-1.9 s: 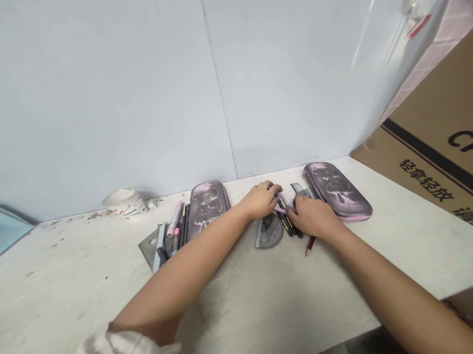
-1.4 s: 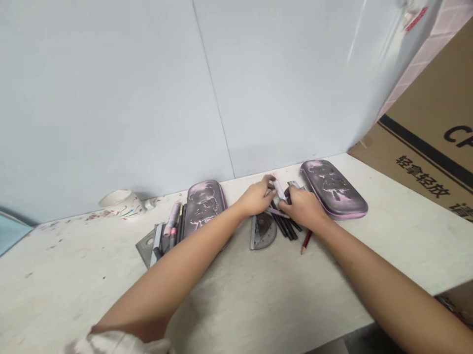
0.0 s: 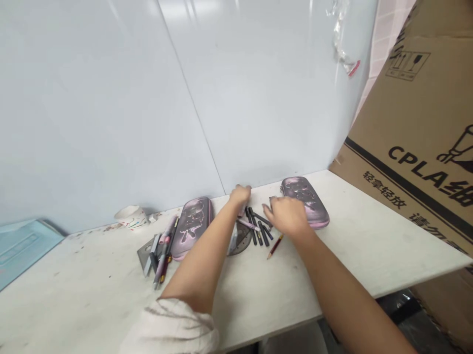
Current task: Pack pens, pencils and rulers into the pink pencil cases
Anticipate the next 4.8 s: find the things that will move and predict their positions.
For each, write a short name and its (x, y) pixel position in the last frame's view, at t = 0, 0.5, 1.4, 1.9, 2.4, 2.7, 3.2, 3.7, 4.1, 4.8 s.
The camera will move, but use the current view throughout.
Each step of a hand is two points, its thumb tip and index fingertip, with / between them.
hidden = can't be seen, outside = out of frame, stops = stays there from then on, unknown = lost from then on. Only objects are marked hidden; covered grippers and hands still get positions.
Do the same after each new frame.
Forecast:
pink embossed pencil case: (192, 226) (192, 226) (192, 226) (192, 226) (173, 217) (169, 213) (169, 226) (169, 227) (171, 226) (165, 216)
pale pink highlighter: (241, 196) (244, 208) hidden hidden hidden hidden hidden hidden hidden hidden
left hand: (256, 185)/(250, 188) (274, 264)/(258, 217) (254, 217)/(252, 202) (196, 240)/(190, 228) (160, 235)/(140, 218) (160, 241)/(143, 222) (171, 240)/(172, 222) (169, 240)/(173, 222) (166, 242)/(172, 222) (151, 236)/(158, 224)
right hand: (268, 207)/(276, 208) (287, 212)/(292, 202) (261, 228)/(262, 216) (229, 231)/(232, 226) (188, 244)/(198, 220) (193, 242)/(193, 227) (192, 239)/(204, 228) (203, 232)/(205, 227) (213, 225)/(213, 224) (219, 223)/(220, 225)

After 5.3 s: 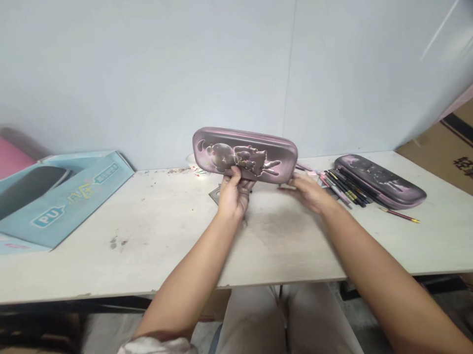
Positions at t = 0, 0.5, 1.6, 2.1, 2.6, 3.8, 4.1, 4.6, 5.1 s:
pink embossed pencil case: (245, 154) (285, 177) (286, 175) (295, 182) (322, 187) stops
pale pink highlighter: (232, 179) (232, 179) (232, 179) (232, 179) (232, 179) (241, 197) (228, 195) (208, 193) (217, 194)
left hand: (239, 164)/(242, 167) (274, 174)/(269, 173) (274, 153)/(279, 161) unknown
right hand: (287, 181)/(284, 180) (313, 172)/(309, 176) (305, 170)/(303, 166) (327, 182)/(328, 179) (354, 180)/(356, 178) (231, 176)/(229, 173) (244, 177)/(239, 173) (266, 188)/(267, 186) (231, 212)/(235, 203)

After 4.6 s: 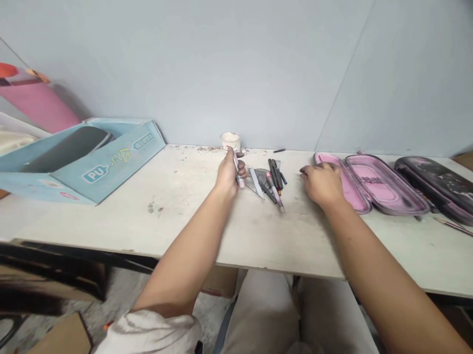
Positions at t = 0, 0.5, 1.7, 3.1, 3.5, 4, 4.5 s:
pale pink highlighter: (238, 172) (246, 175) (281, 177) (311, 166) (305, 171) (301, 171) (273, 165)
left hand: (233, 147)/(244, 156) (240, 153)/(248, 159) (287, 180)/(283, 175) (320, 171)/(318, 174) (311, 175)/(312, 170) (309, 172)/(309, 173) (275, 150)/(281, 165)
right hand: (303, 175)/(301, 174) (265, 194)/(268, 185) (295, 162)/(294, 170) (330, 156)/(325, 152) (319, 162)/(315, 160) (313, 168)/(308, 170) (307, 172)/(292, 168)

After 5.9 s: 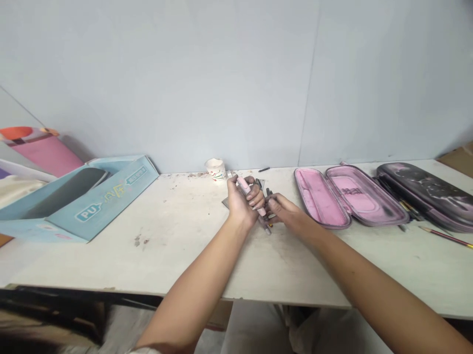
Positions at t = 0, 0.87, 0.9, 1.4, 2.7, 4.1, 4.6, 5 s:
pale pink highlighter: (251, 196) (330, 197) (333, 197) (375, 198) stops
short black marker: hidden (267, 189) (267, 189) hidden (291, 189) (362, 198) stops
gel pen with pink cap: (261, 214) (261, 214) (261, 214) (261, 214) (261, 214) (261, 214) (263, 195) (294, 186)
left hand: (241, 177)/(251, 183) (365, 213)/(353, 200) (364, 211)/(353, 198) (272, 195)/(276, 188) (300, 189)/(300, 190) (249, 192)/(247, 195) (268, 188)/(269, 179) (287, 194)/(291, 201)
right hand: (269, 202)/(264, 206) (375, 192)/(385, 190) (375, 192)/(385, 190) (312, 201)/(310, 197) (299, 206)/(301, 200) (264, 229)/(270, 226) (270, 206)/(275, 208) (300, 181)/(296, 173)

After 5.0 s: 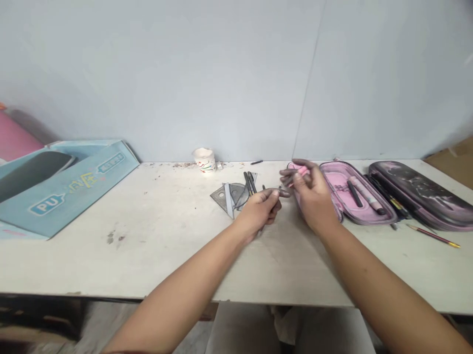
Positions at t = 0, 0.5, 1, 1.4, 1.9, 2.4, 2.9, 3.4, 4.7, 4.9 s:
gel pen with pink cap: (290, 182) (266, 184) (273, 185) (284, 187) (282, 199) (281, 210) (281, 210) hidden (277, 186) (275, 191)
small black pen cap: (264, 188) (264, 188) (264, 188) (264, 188) (264, 188) (270, 172) (275, 187) (271, 181) hidden hidden
left hand: (281, 190)/(285, 198) (248, 173)/(251, 174) (259, 181)/(258, 182) (241, 173)/(236, 185) (249, 180)/(245, 183) (258, 188)/(260, 182) (268, 200)/(274, 193) (268, 201)/(273, 189) (263, 197)/(268, 187) (262, 197)/(267, 187)
right hand: (296, 177)/(292, 167) (279, 189)/(278, 195) (285, 186)/(285, 183) (285, 193)/(285, 190) (269, 194)/(273, 193) (277, 181)/(276, 176) (279, 185)/(277, 181) (270, 191)/(272, 176) (287, 183)/(282, 180) (282, 183)/(285, 190)

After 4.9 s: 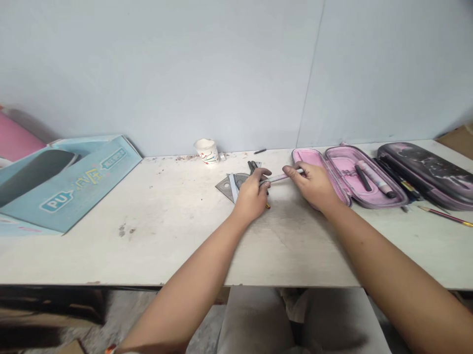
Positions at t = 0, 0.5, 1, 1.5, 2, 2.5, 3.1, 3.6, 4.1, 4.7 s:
gel pen with pink cap: (279, 178) (279, 172) (280, 176) (280, 178) (279, 177) (279, 176) (279, 175) (288, 179) (307, 158) hidden
left hand: (267, 184)/(271, 174) (265, 181)/(270, 176) (266, 182)/(270, 176) (266, 182)/(271, 175) (267, 182)/(270, 174) (272, 174)/(269, 163) (281, 186)/(275, 190) (288, 193)/(282, 195) (316, 161)/(317, 169) (364, 173)/(359, 171)

